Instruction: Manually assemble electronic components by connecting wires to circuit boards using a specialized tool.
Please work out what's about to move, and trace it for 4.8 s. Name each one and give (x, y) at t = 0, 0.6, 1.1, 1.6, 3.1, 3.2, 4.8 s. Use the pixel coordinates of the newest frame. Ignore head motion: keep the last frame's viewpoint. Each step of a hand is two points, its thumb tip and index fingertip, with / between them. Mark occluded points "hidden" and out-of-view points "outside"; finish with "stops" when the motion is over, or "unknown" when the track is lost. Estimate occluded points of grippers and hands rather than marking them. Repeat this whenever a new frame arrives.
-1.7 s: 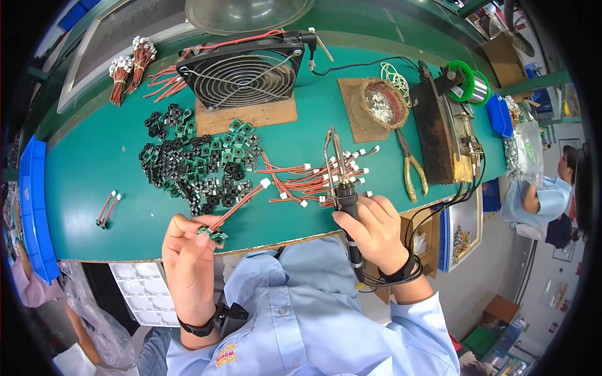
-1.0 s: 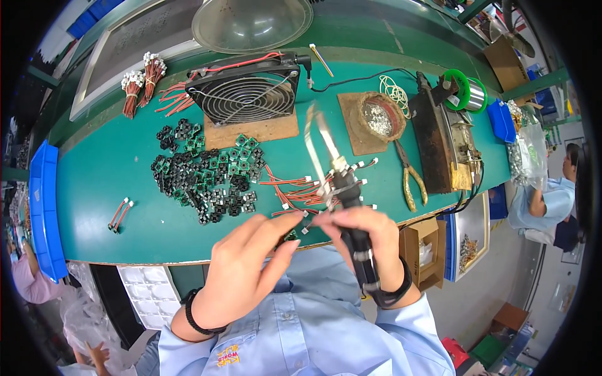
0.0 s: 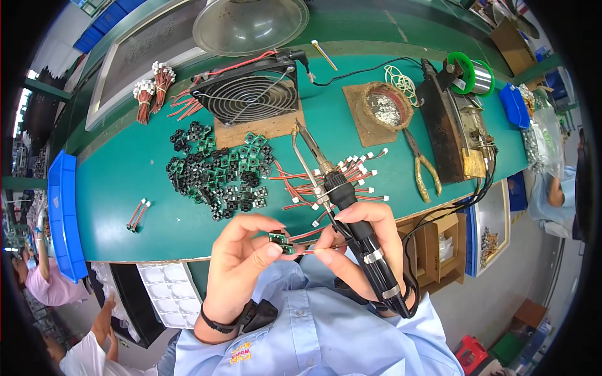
black soldering iron with solder feed tube: (340, 190) (298, 202) (296, 199) (295, 198) (370, 208) (366, 222) hidden
small green circuit board with attached lead: (281, 243) (262, 246) (262, 243) (265, 244) (251, 217) stops
red and black wire with white connector: (312, 251) (272, 265) (271, 260) (274, 258) (288, 206) (285, 204) (284, 195)
left hand: (275, 245)/(278, 221) (255, 243)/(272, 225) (249, 243)/(269, 230) (252, 243)/(269, 230) (255, 219)/(254, 209) (252, 216)/(251, 207) (252, 214)/(250, 209)
right hand: (318, 255)/(342, 215) (284, 267)/(298, 233) (281, 265)/(295, 230) (282, 264)/(297, 226) (336, 265)/(366, 224) (339, 273)/(369, 233) unknown

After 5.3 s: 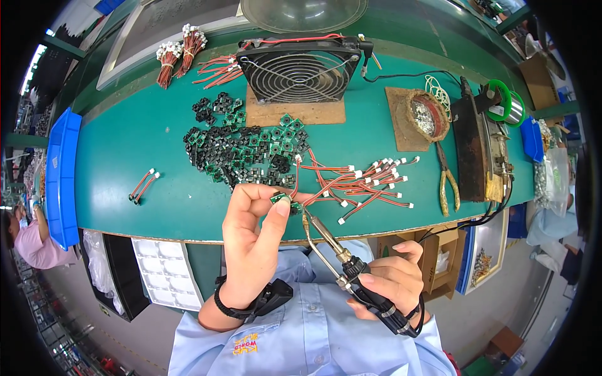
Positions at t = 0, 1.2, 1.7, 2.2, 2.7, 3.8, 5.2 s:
black soldering iron with solder feed tube: (356, 271) (348, 188) (402, 196) (370, 211) (397, 187) (363, 191) (359, 188)
small green circuit board with attached lead: (286, 203) (128, 201) stops
red and black wire with white connector: (328, 188) (139, 183) stops
red and black wire with white connector: hidden hidden (345, 197) (340, 238) (360, 229) (322, 259) (329, 253)
left hand: (286, 202)/(280, 195) (122, 205)/(115, 203) (312, 219)/(312, 198) (330, 240)/(325, 233) (290, 198)/(285, 184) (298, 250)/(312, 233) (299, 253)/(307, 234)
right hand: (348, 294)/(357, 277) (343, 218)/(342, 209) (374, 217)/(383, 217) (351, 246)/(356, 237) (359, 232)/(391, 214) (323, 262)/(361, 236) (327, 256)/(358, 227)

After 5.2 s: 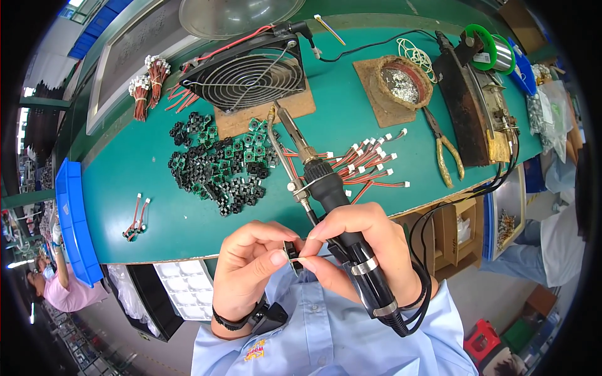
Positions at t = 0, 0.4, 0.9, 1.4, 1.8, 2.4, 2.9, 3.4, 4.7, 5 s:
black soldering iron with solder feed tube: (325, 183) (320, 184) (358, 159) (366, 262) (363, 264) (363, 264) (361, 266) (362, 268) (320, 177) (368, 155)
red and black wire with white connector: (302, 258) (308, 257) (319, 241) (312, 186) (310, 185) (310, 186) (309, 186) (309, 185) (245, 205) (263, 215)
small green circuit board with black switches: (293, 258) (294, 260) (302, 253) (285, 218) (282, 217) (281, 217) (281, 218) (280, 218) (225, 239) (233, 234)
left hand: (280, 260)/(286, 238) (286, 262)/(283, 245) (297, 254)/(285, 245) (284, 219)/(271, 213) (285, 219)/(270, 212) unknown
right hand: (306, 260)/(324, 228) (309, 257)/(323, 224) (328, 240)/(352, 197) (358, 294)/(372, 267) (359, 293)/(367, 270) (360, 291)/(367, 269) (358, 293)/(366, 272) (360, 298)/(367, 273) (328, 203)/(314, 198) (333, 201)/(339, 187)

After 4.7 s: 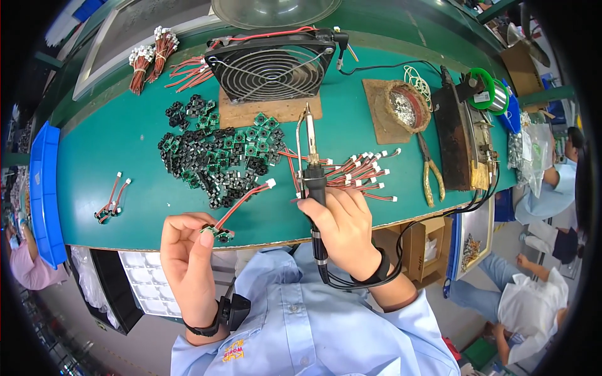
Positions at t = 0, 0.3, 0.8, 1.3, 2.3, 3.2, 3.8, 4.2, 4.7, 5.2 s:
black soldering iron with solder feed tube: (315, 181) (367, 167) (355, 179) (342, 186) (332, 188) (330, 187) (386, 168) (346, 260) (340, 264) (341, 264)
red and black wire with white connector: (242, 200) (262, 212) (307, 231) (304, 235) (299, 239) (301, 243) (295, 207) (265, 178) (268, 180) (270, 182)
small green circuit board with black switches: (217, 233) (228, 228) (283, 237) (287, 242) (284, 241) (287, 242) (275, 229) (256, 202) (258, 204) (261, 205)
red and black wire with white connector: hidden (328, 193) (324, 245) (304, 259) (302, 260) (313, 257) (327, 226) (301, 184) (303, 185) (306, 186)
left hand: (209, 233)/(201, 226) (224, 232)/(217, 216) (280, 241)/(280, 217) (272, 240)/(285, 221) (271, 238)/(282, 219) (278, 242)/(282, 225) (271, 229)/(267, 216) (252, 199)/(245, 194) (259, 202)/(251, 196) (259, 204)/(255, 195)
right hand: (318, 208)/(310, 201) (326, 206)/(340, 193) (319, 248)/(356, 206) (306, 262)/(342, 220) (303, 261)/(332, 221) (308, 257)/(334, 218) (328, 245)/(368, 194) (336, 292)/(357, 264) (336, 290)/(345, 271) (338, 290)/(347, 271)

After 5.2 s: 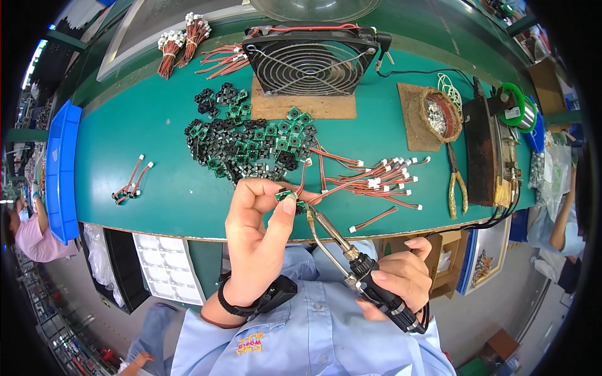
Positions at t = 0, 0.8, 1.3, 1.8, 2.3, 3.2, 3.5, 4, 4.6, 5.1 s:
black soldering iron with solder feed tube: (364, 268) (363, 273) (388, 285) (368, 280) (368, 278) (368, 278) (366, 275) (394, 262) (414, 214) (368, 227)
red and black wire with white connector: (303, 178) (302, 178) (302, 179) (302, 184) (303, 183) (308, 180) (306, 182) (306, 183) (159, 172) (141, 166)
small green circuit board with black switches: (292, 200) (290, 202) (288, 201) (291, 207) (293, 208) (295, 203) (293, 204) (295, 206) (148, 196) (136, 188)
red and black wire with white connector: (340, 186) (340, 188) (342, 191) (341, 195) (343, 196) (343, 191) (341, 192) (342, 192) (168, 175) (145, 171)
red and black wire with white connector: (375, 218) (375, 218) (375, 218) (375, 218) (375, 218) (375, 218) (375, 218) (375, 218) (375, 218) (352, 235)
left hand: (290, 199)/(286, 190) (288, 198)/(286, 191) (285, 198)/(283, 190) (288, 204)/(282, 197) (294, 205)/(284, 199) (289, 199)/(284, 193) (290, 200)/(286, 196) (292, 202)/(285, 197) (137, 199)/(141, 194) (133, 202)/(122, 196)
right hand: (356, 294)/(370, 276) (352, 299)/(368, 280) (370, 310)/(392, 287) (357, 311)/(375, 288) (357, 309)/(374, 286) (353, 308)/(367, 291) (352, 307)/(365, 290) (372, 290)/(392, 272) (389, 241)/(397, 232) (351, 245)/(354, 244)

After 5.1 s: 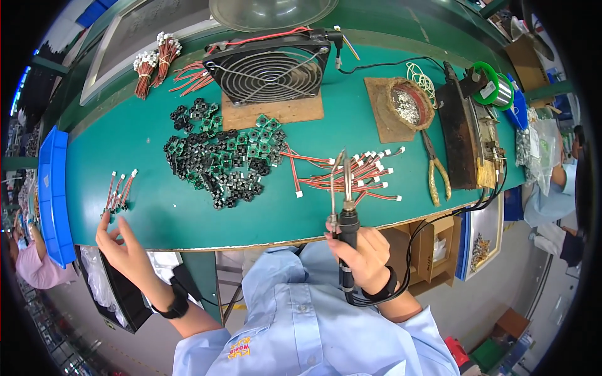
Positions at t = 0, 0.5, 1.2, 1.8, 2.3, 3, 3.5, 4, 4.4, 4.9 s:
black soldering iron with solder feed tube: (348, 224) (362, 238) (376, 198) (388, 188) (364, 178) (339, 193) stops
red and black wire with white connector: (331, 232) (312, 231) (341, 236) (355, 222) (337, 239) (326, 268) (332, 267) (340, 265) stops
small green circuit board with black switches: hidden hidden hidden (259, 192) (313, 249) (295, 267) (294, 267) (292, 266) (295, 266) (297, 267)
left hand: (122, 220)/(112, 214) (301, 246)/(300, 228) (326, 245)/(327, 232) (259, 201)/(253, 190) (300, 242)/(304, 227) (280, 255)/(294, 249) (287, 253)/(279, 244) (284, 254)/(272, 245) (282, 251)/(292, 248) (293, 255)/(285, 247)
right hand: (334, 243)/(335, 242) (337, 269)/(351, 269) (340, 241)/(362, 227) (354, 226)/(376, 207) (333, 244)/(361, 206) (312, 268)/(342, 228) (311, 271)/(339, 232) (316, 270)/(342, 231) stops

